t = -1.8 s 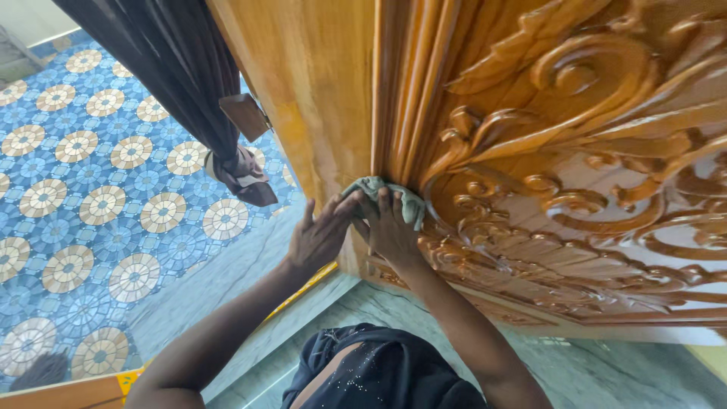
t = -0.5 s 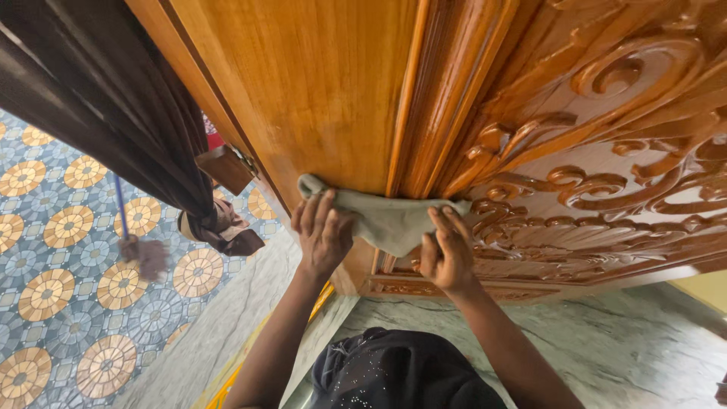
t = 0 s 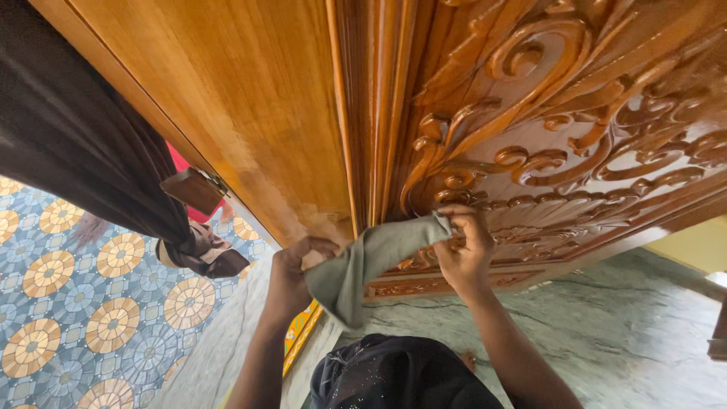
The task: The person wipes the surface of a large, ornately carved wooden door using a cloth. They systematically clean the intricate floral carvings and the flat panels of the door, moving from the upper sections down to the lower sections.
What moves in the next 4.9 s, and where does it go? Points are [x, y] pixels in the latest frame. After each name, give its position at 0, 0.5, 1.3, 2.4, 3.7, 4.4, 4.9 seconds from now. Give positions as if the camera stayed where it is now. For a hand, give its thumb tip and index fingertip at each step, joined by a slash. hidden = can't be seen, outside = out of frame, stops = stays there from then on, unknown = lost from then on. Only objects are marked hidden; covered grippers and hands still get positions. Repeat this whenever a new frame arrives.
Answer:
grey-green cloth: [369, 256] [377, 286] [380, 283] [325, 178] [363, 271] [451, 220] [413, 203]
left hand: [332, 264]/[328, 256] [319, 283]/[325, 280] [310, 277]/[302, 273] [346, 197]/[311, 166] [358, 296]/[355, 277] [420, 239]/[424, 225] [407, 226]/[405, 201]
right hand: [436, 231]/[443, 217] [451, 274]/[455, 244] [456, 276]/[460, 256] [350, 206]/[350, 176] [373, 293]/[374, 269] [447, 248]/[484, 220] [412, 225]/[414, 200]

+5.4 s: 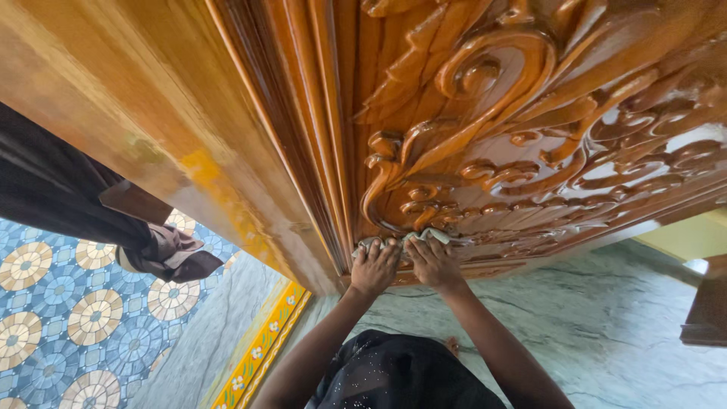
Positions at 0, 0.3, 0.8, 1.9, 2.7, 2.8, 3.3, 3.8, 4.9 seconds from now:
grey-green cloth: [402, 240] [416, 255] [471, 165] [463, 249] [516, 196] [512, 206] [506, 221] [449, 296] [618, 202]
left hand: [395, 260]/[397, 243] [395, 276]/[408, 255] [455, 203]/[459, 174] [446, 276]/[459, 259] [495, 212]/[520, 192] [489, 221]/[516, 202] [477, 241]/[501, 222] [439, 280]/[443, 272] [591, 228]/[618, 207]
right hand: [413, 254]/[408, 240] [437, 269]/[433, 258] [468, 199]/[488, 172] [464, 275]/[469, 253] [517, 210]/[525, 199] [514, 219]/[523, 208] [519, 233]/[520, 229] [459, 297]/[454, 291] [616, 223]/[630, 204]

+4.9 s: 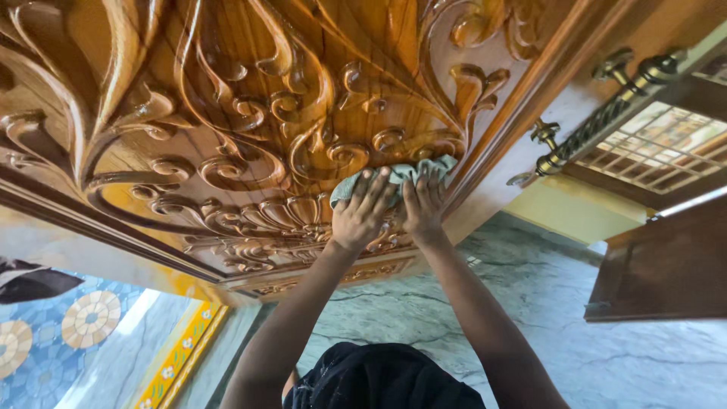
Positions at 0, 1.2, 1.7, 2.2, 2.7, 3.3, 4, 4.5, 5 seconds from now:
grey-green cloth: [396, 176] [454, 127] [457, 135] [446, 186] [443, 194] [433, 245] [481, 160] [482, 170] [480, 193]
left hand: [380, 203]/[392, 180] [453, 180]/[453, 136] [445, 172]/[451, 142] [444, 214]/[444, 188] [438, 221]/[439, 199] [421, 263]/[425, 248] [469, 177]/[479, 153] [489, 191]/[504, 172] [462, 218]/[477, 201]
right hand: [404, 196]/[407, 176] [485, 155]/[476, 123] [458, 150]/[466, 125] [441, 198]/[449, 176] [441, 206]/[446, 189] [447, 257]/[444, 235] [477, 166]/[516, 133] [492, 170]/[539, 150] [470, 198]/[504, 177]

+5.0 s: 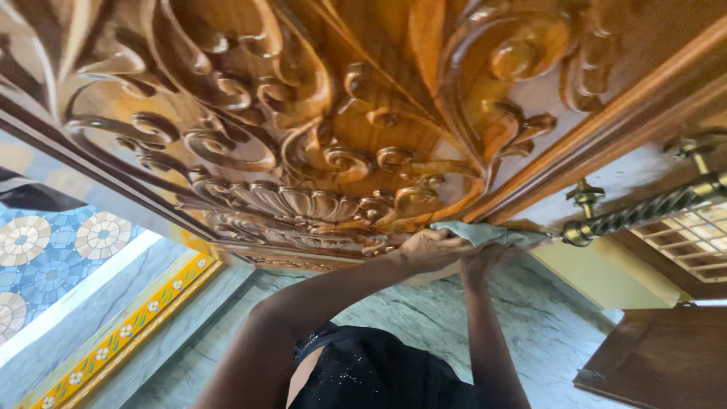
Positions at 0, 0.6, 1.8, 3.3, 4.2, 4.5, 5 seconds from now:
grey-green cloth: [483, 234] [404, 238] [162, 140] [415, 192] [16, 101] [46, 119] [163, 208]
left hand: [455, 252]/[477, 241] [357, 258]/[365, 252] [133, 177]/[86, 124] [376, 217]/[398, 189] outside [45, 161]/outside [155, 234]/[142, 205]
right hand: [470, 235]/[513, 228] [361, 242]/[395, 232] [185, 179]/[184, 146] [389, 215]/[420, 188] [58, 149]/[36, 107] [44, 159]/[23, 118] [165, 234]/[152, 210]

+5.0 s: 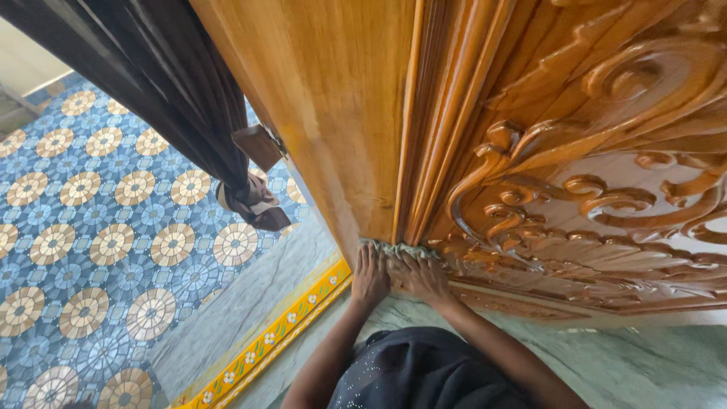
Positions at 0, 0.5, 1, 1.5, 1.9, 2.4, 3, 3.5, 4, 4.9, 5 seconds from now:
grey-green cloth: [398, 251] [397, 203] outside outside [399, 146] outside [608, 155] outside outside outside outside
left hand: [389, 273]/[380, 248] [396, 219]/[359, 189] outside [397, 9]/outside [402, 166]/[357, 131] [615, 32]/outside [556, 175]/[597, 146] [691, 131]/[726, 94] [720, 92]/outside outside outside
right hand: [400, 274]/[392, 254] [405, 226]/[405, 202] outside [410, 49]/outside [423, 179]/[410, 150] outside [628, 191]/[624, 175] outside outside outside outside

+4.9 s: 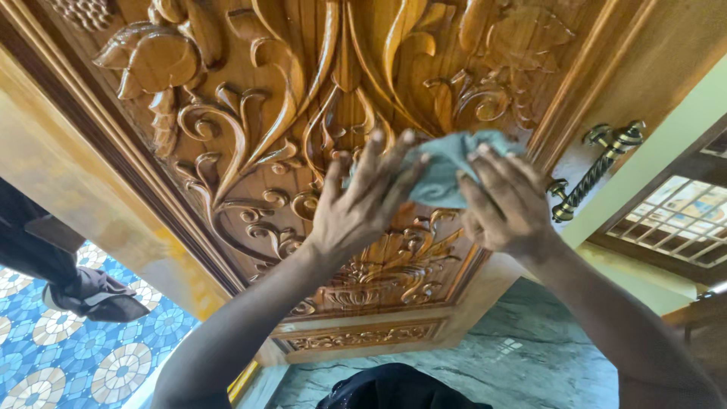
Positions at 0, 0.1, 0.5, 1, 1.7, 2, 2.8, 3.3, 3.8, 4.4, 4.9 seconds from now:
grey-green cloth: [449, 168] [482, 128] [473, 82] [474, 129] [452, 219] [482, 234] [519, 145] [425, 347] [422, 315] [395, 317] [411, 329]
left hand: [401, 197]/[420, 167] [411, 161]/[440, 142] [454, 132]/[470, 54] [453, 144]/[481, 105] [438, 244]/[456, 216] [453, 238]/[473, 214] [497, 137]/[527, 111] [390, 315]/[394, 302] [381, 322]/[368, 271] [352, 304]/[337, 271] [356, 328]/[359, 306]
right hand: [474, 194]/[467, 181] [506, 161]/[497, 139] [455, 118]/[486, 59] [468, 151]/[486, 108] [457, 236]/[467, 205] [493, 236]/[496, 202] [512, 150]/[551, 113] [471, 348]/[468, 341] [492, 338]/[479, 324] [440, 337]/[441, 302] [468, 334]/[466, 300]

